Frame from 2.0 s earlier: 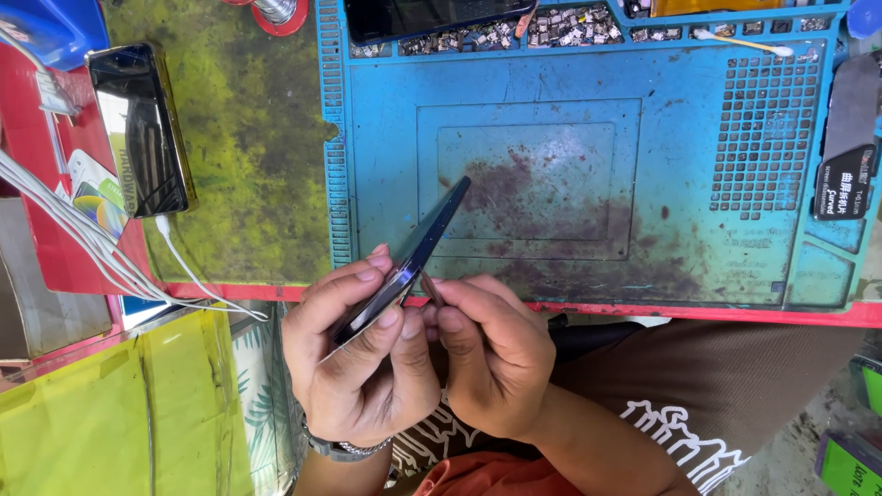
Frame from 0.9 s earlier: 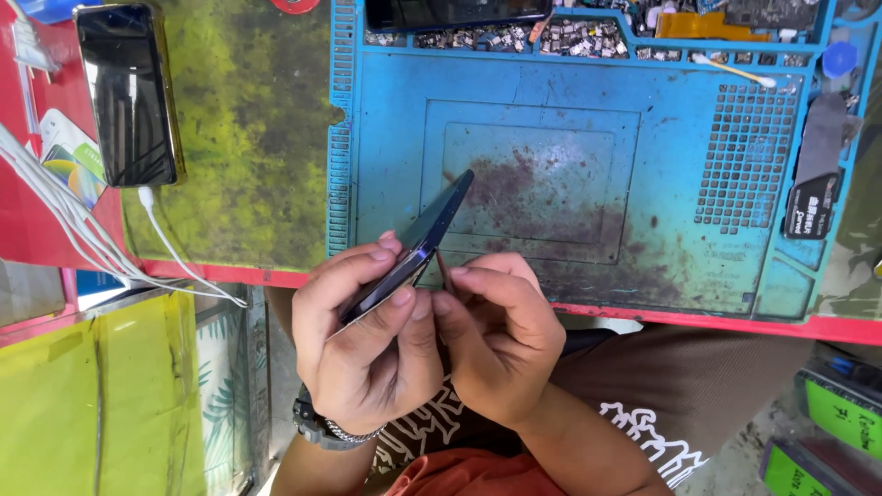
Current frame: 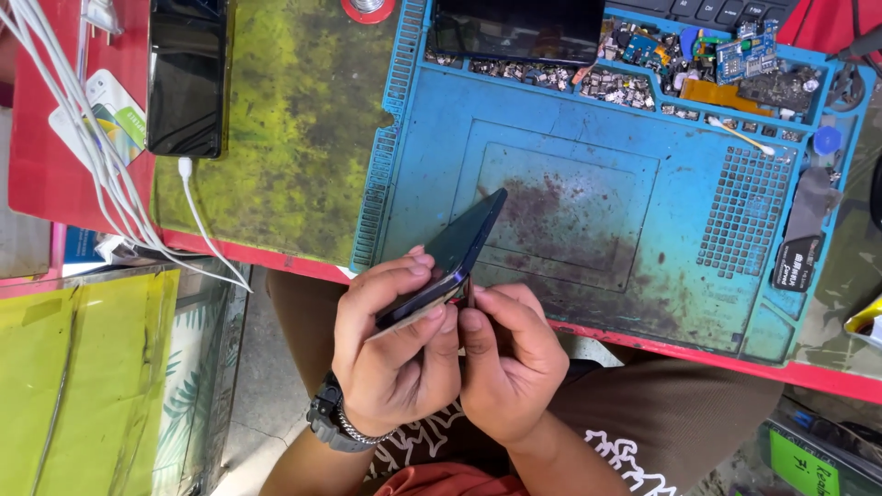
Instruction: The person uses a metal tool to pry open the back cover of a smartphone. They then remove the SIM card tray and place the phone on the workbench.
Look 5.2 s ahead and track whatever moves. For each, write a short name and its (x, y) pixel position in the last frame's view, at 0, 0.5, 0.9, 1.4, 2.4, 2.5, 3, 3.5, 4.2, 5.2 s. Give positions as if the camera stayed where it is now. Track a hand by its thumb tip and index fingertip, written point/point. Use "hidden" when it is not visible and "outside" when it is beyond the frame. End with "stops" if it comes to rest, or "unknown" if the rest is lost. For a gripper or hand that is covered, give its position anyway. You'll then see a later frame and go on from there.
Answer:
dark blue smartphone: (448, 262) (439, 265) (457, 254) (545, 223) (528, 221) (532, 222) (528, 226) (516, 224) (517, 224) (513, 233)
metal tweezers: (470, 295) (476, 301) (658, 217) hidden hidden hidden (664, 234) stops
thin translucent plastic pry card: (416, 316) (403, 322) (439, 285) (567, 232) (601, 237) (603, 239) (597, 248) (597, 249) (597, 257) (588, 266)
left hand: (445, 320)/(439, 312) (433, 325)/(427, 318) (457, 300)/(465, 291) (554, 247)/(561, 242) (532, 247)/(536, 237) (534, 248)/(538, 238) (528, 251)/(531, 241) (514, 246)/(520, 237) (518, 245)/(519, 236) (523, 263)/(518, 247)
right hand: (470, 315)/(475, 295) (479, 325)/(482, 297) (657, 219)/(667, 201) (594, 251)/(596, 237) (609, 242)/(606, 258) (611, 245)/(605, 256) (600, 253)/(594, 259) (581, 252)/(589, 253) (583, 251)/(579, 253) (568, 253)/(563, 258)

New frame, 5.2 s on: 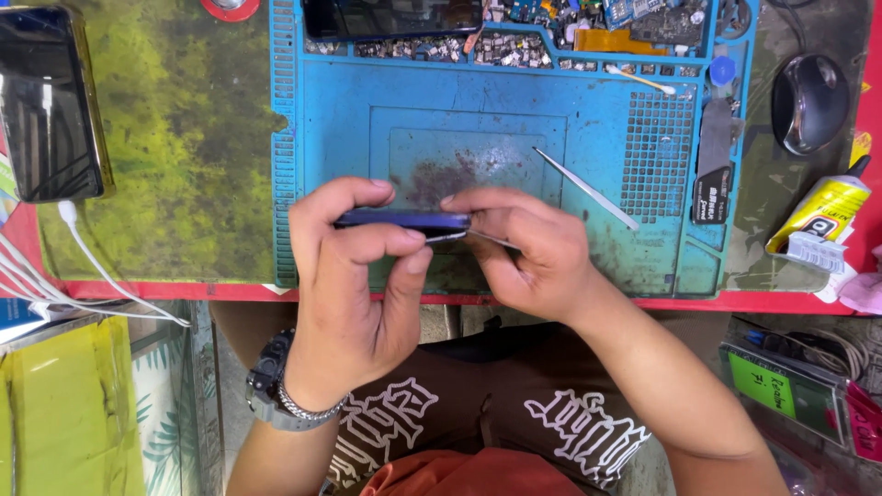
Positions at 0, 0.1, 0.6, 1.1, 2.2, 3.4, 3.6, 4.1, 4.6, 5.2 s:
dark blue smartphone: (404, 222) (406, 230) (423, 264) (431, 264) (436, 264) (450, 264) (454, 265) (452, 263) (449, 262) (385, 254)
thin translucent plastic pry card: (493, 240) (494, 249) hidden hidden hidden hidden hidden hidden hidden (584, 206)
left hand: (411, 253)/(404, 237) (414, 272)/(405, 250) (443, 342)/(399, 325) (431, 351)/(397, 328) (437, 353)/(406, 329) (440, 354)/(405, 333) (447, 357)/(411, 335) (427, 354)/(402, 331) (416, 356)/(396, 330) (353, 296)/(347, 275)
right hand: (470, 231)/(469, 236) (473, 237)/(464, 238) (488, 271)/(483, 260) (479, 288)/(490, 251) (474, 260)/(473, 246) (475, 246)/(477, 239) (477, 246)/(483, 238) (472, 246)/(479, 242) (468, 251)/(478, 243) (567, 212)/(610, 150)

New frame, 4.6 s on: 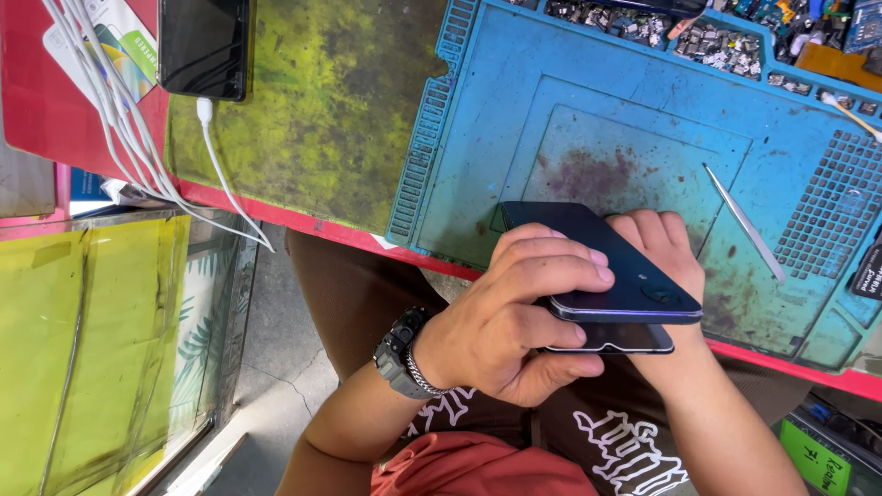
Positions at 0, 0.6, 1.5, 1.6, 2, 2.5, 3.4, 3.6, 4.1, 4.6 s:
dark blue smartphone: (602, 265) (620, 254) (660, 319) (664, 321) (660, 325) (659, 345) (682, 360) (679, 354) (662, 337) (655, 351)
left hand: (593, 367)/(577, 333) (577, 293)/(562, 265) (606, 218)/(612, 203) (613, 240)/(613, 199) (712, 414)/(670, 274) (709, 447)/(677, 297) (717, 427)/(684, 296) (716, 426)/(683, 293) (680, 383)/(663, 280) (616, 312)/(628, 284)
right hand: (595, 251)/(608, 246) (739, 242)/(831, 189) (654, 426)/(650, 348) (648, 418)/(657, 348) (632, 397)/(668, 337) (631, 414)/(664, 346) (659, 434)/(672, 350) (661, 429)/(678, 347) (654, 409)/(672, 340) (671, 454)/(695, 384)

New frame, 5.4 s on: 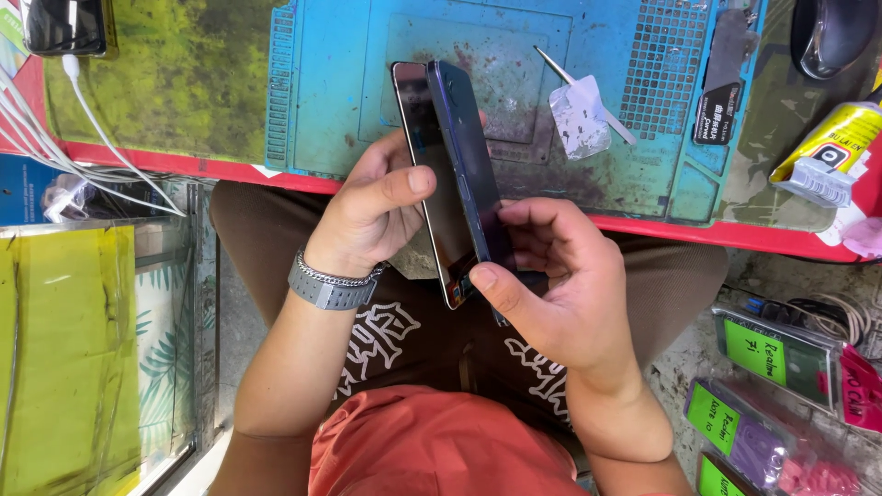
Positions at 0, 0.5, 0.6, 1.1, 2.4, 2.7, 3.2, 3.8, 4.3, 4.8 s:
dark blue smartphone: (462, 186) (488, 178) (492, 186) (493, 224) (482, 209) (480, 201) (480, 201) (485, 197) (478, 192) (470, 208)
left hand: (431, 174)/(464, 125) (402, 209)/(455, 93) (393, 235)/(451, 91) (395, 270)/(461, 127) (433, 284)/(479, 141) (446, 282)/(490, 154) (441, 280)/(486, 155) (494, 244)/(483, 138) (499, 206)/(451, 119) (482, 167)/(426, 83)
right hand: (476, 272)/(501, 218) (486, 289)/(529, 224) (482, 303)/(534, 237) (465, 320)/(520, 261) (456, 302)/(506, 244) (454, 294)/(500, 239) (451, 293)/(495, 236) (473, 273)/(496, 208) (493, 263)/(496, 204) (489, 262)/(454, 214)

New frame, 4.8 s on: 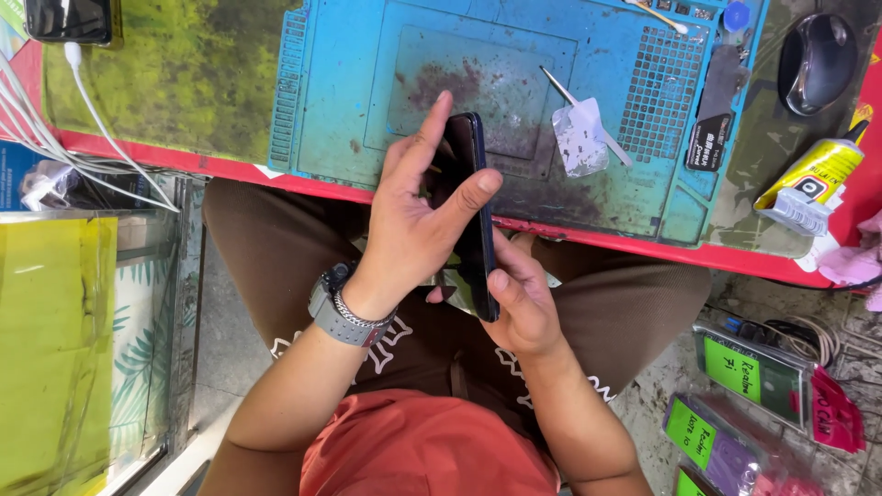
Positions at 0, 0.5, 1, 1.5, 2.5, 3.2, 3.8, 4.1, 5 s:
dark blue smartphone: (473, 220) (477, 207) (473, 162) (457, 116) (477, 121) stops
metal tweezers: (586, 116) (586, 116) (586, 116) (586, 116) (571, 96) (568, 140) (563, 166) (568, 164) (624, 94)
thin translucent plastic pry card: (580, 138) (580, 138) (580, 138) (592, 134) (690, 122) stops
left hand: (491, 182)/(440, 98) (442, 145)/(447, 91) (427, 118)/(436, 96) (399, 89)/(395, 64) (431, 91)/(412, 58) (530, 138)/(510, 137) (526, 160)/(505, 164) (532, 157)/(512, 161) (274, 68)/(252, 87)
right hand: (492, 276)/(458, 226) (524, 267)/(474, 218) (567, 170)/(546, 164) (600, 131)/(616, 123) (574, 102)/(574, 96) (533, 129)/(562, 139) (525, 150)/(563, 160) (534, 142)/(569, 157) (615, 117)/(626, 80)

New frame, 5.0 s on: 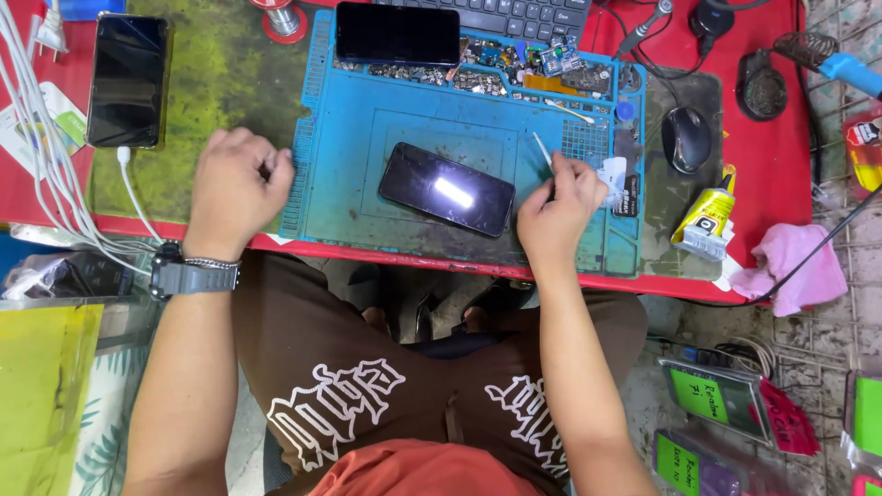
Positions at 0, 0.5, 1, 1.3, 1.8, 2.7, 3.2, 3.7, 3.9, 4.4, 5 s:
dark blue smartphone: (446, 189) (447, 197) (484, 169) (500, 166) (506, 152) (513, 121) outside outside outside outside outside
metal tweezers: (553, 167) (561, 198) stops
left hand: (291, 161)/(272, 176) (394, 217)/(423, 150) (473, 171)/(463, 109) (482, 132)/(483, 94) (519, 170)/(506, 77) outside outside outside outside outside outside
right hand: (552, 184)/(554, 158) (463, 237)/(479, 179) (495, 205)/(493, 173) (507, 196)/(503, 176) (495, 208)/(510, 140) (503, 143)/(500, 122) outside outside outside outside outside

